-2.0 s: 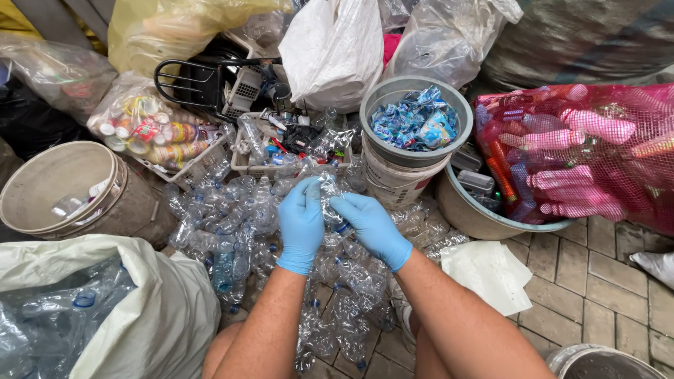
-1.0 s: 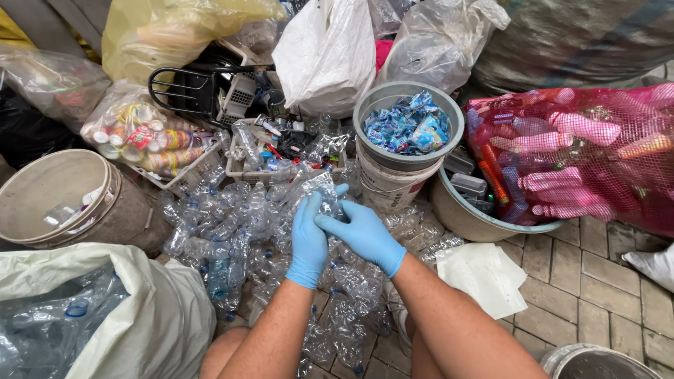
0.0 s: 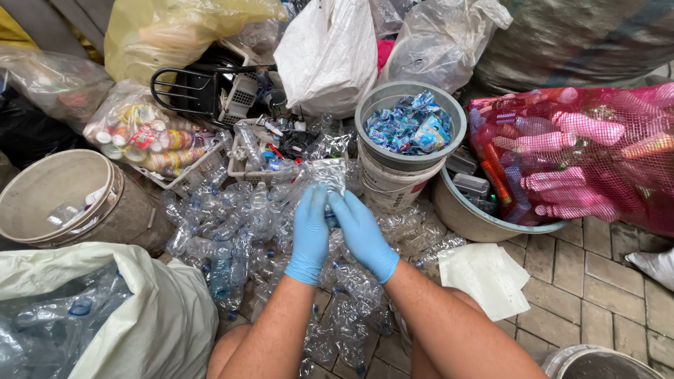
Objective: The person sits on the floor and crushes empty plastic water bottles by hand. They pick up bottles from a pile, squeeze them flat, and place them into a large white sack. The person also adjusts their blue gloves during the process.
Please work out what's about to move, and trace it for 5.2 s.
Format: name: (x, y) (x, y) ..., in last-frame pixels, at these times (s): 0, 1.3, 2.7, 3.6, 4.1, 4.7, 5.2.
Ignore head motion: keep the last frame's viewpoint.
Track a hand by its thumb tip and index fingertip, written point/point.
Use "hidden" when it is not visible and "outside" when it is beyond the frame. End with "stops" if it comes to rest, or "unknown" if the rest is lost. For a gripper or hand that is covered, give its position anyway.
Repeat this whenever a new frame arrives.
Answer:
clear plastic bottle with blue neck ring: (330, 184) (44, 294) hidden hidden hidden hidden hidden
left hand: (319, 186)/(327, 189) (17, 331)/(56, 282) (397, 243)/(389, 237) (407, 239)/(409, 234) (433, 257)/(430, 238) (266, 169)/(276, 161) (262, 169)/(270, 161)
right hand: (327, 194)/(326, 192) (306, 271)/(308, 264) (390, 158)/(362, 169) (373, 154)/(356, 165) (443, 135)/(442, 123) (292, 252)/(296, 242) (297, 242)/(296, 243)

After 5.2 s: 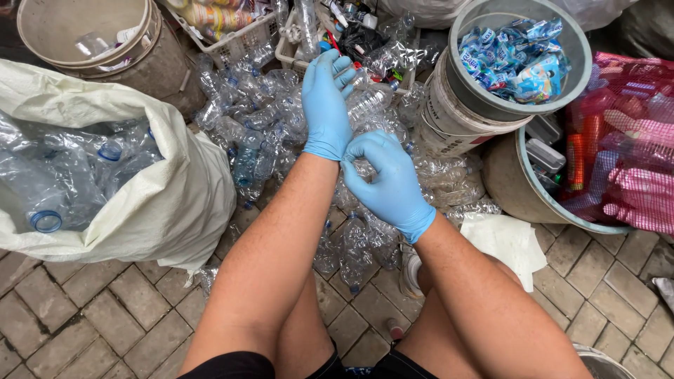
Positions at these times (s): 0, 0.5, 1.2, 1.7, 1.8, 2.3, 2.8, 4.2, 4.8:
clear plastic bottle with blue neck ring: hidden hidden hidden hidden hidden (338, 191) (353, 168) (362, 97) (355, 104)
left hand: (328, 57)/(338, 51) (329, 39)/(337, 31) (378, 58)/(379, 74) (323, 190)/(310, 189) (337, 197)/(325, 195) (339, 198)/(326, 198) (346, 175)/(333, 170) (359, 54)/(356, 56) (355, 62)/(347, 78)
right hand: (347, 160)/(348, 160) (336, 170)/(342, 164) (330, 190)/(350, 208) (395, 148)/(391, 149) (390, 151)/(384, 152) (376, 154)/(374, 152) (394, 154)/(395, 154) (345, 136)/(374, 112) (345, 163)/(355, 148)

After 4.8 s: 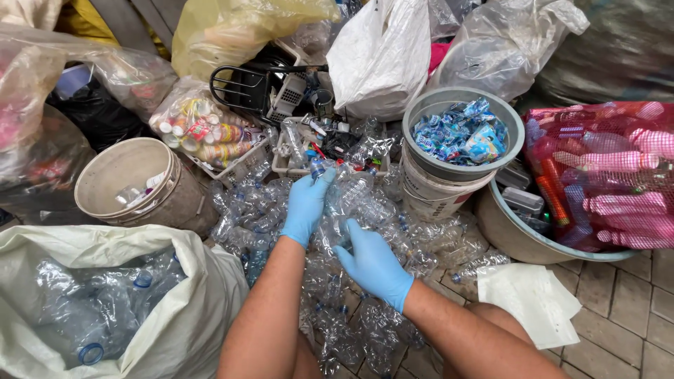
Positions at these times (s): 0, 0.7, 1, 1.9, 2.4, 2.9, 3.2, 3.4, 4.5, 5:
clear plastic bottle with blue neck ring: (339, 202) (357, 175) (357, 169) (375, 193) (393, 207) (372, 201) (384, 186) (382, 182) (378, 177) (369, 174)
left hand: (333, 171)/(330, 183) (361, 178)/(360, 177) (357, 178)/(358, 187) (373, 187)/(374, 193) (392, 196)/(392, 199) (367, 182)/(369, 188) (383, 190)/(379, 190) (376, 189)/(377, 191) (377, 186)/(383, 192) (365, 179)/(372, 192)
right hand: (340, 252)/(345, 238) (368, 207)/(369, 209) (370, 214)/(372, 212) (383, 203)/(387, 217) (396, 187)/(393, 202) (381, 214)/(389, 229) (393, 195)/(394, 211) (394, 186)/(391, 212) (401, 191)/(397, 200) (441, 169)/(388, 177)

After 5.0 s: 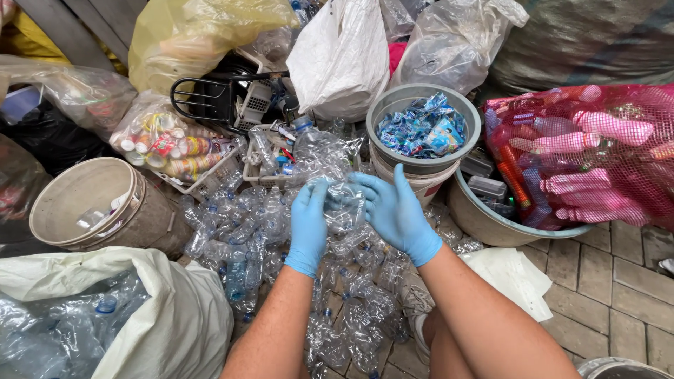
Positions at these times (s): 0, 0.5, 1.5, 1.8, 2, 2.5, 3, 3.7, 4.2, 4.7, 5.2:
clear plastic bottle with blue neck ring: (329, 174) (312, 168) (318, 159) (338, 159) (343, 160) (346, 155) (344, 156) (359, 155) (350, 142) (356, 149) (370, 155)
left hand: (325, 180)/(334, 191) (307, 176)/(318, 193) (320, 176)/(331, 177) (349, 188)/(343, 183) (340, 189)/(337, 183) (348, 189)/(346, 181) (343, 188)/(346, 190) (347, 201)/(352, 215) (348, 192)/(357, 186) (353, 192)/(342, 167) (353, 199)/(351, 174)
right hand: (396, 163)/(348, 175) (413, 169)/(340, 175) (336, 204)/(337, 190) (355, 193)/(355, 192) (352, 193)/(353, 204) (356, 188)/(360, 204) (352, 193)/(352, 204) (359, 201)/(361, 201) (384, 178)/(363, 191) (366, 200)/(345, 199) (345, 226)/(342, 202)

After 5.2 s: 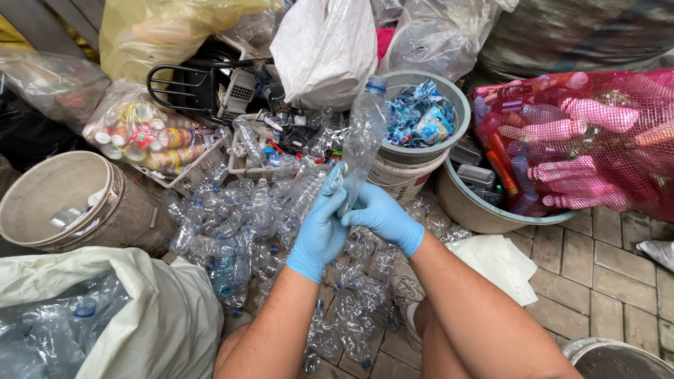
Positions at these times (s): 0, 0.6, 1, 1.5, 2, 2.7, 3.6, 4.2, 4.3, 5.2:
clear plastic bottle with blue neck ring: (360, 144) (359, 143) (356, 145) (314, 177) (304, 189) (293, 194) (341, 161) (342, 170) (343, 174) (297, 202)
left hand: (343, 190)/(341, 164) (355, 194)/(355, 167) (363, 198)/(357, 168) (356, 198)/(336, 166) (291, 166)/(298, 160) (283, 161)/(277, 171) (366, 217)/(361, 178) (382, 219)/(368, 195) (381, 218)/(367, 197) (259, 152)/(285, 190)
right hand: (336, 217)/(331, 193) (334, 215)/(334, 200) (337, 209)/(336, 202) (331, 227)/(333, 217) (337, 223)/(343, 219) (304, 249)/(318, 242) (335, 219)/(342, 227) (341, 223)/(338, 225) (340, 223)/(335, 225) (309, 251)/(318, 257)

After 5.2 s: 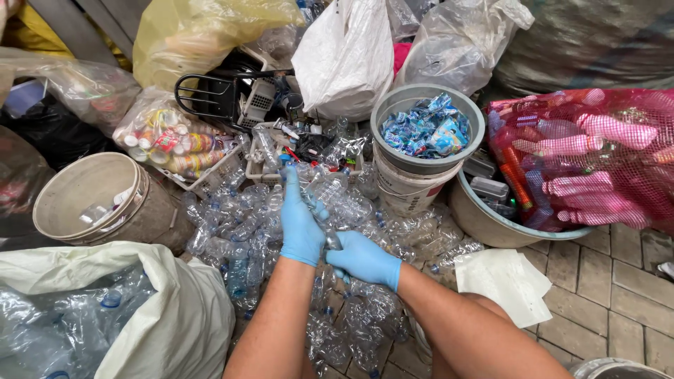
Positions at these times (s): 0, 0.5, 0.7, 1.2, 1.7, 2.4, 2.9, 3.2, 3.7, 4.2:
clear plastic bottle with blue neck ring: (314, 208) (338, 205) (320, 210) (331, 212) (355, 221) (348, 221) (346, 215) (352, 206) (349, 217) (322, 195)
left hand: (281, 160)/(304, 197) (328, 168)/(343, 174) (286, 165)/(319, 188) (296, 170)/(331, 194) (357, 184)/(369, 208) (349, 192)/(360, 201) (340, 195)/(352, 200) (341, 179)/(356, 184) (340, 192)/(364, 204) (326, 177)/(322, 174)
right hand: (324, 257)/(332, 264) (337, 238)/(342, 241) (335, 252)/(340, 249) (331, 249)/(339, 240) (344, 265)/(353, 267) (326, 261)/(335, 263) (337, 244)/(348, 246) (328, 228)/(331, 225) (343, 240)/(355, 246) (337, 225)/(334, 223)

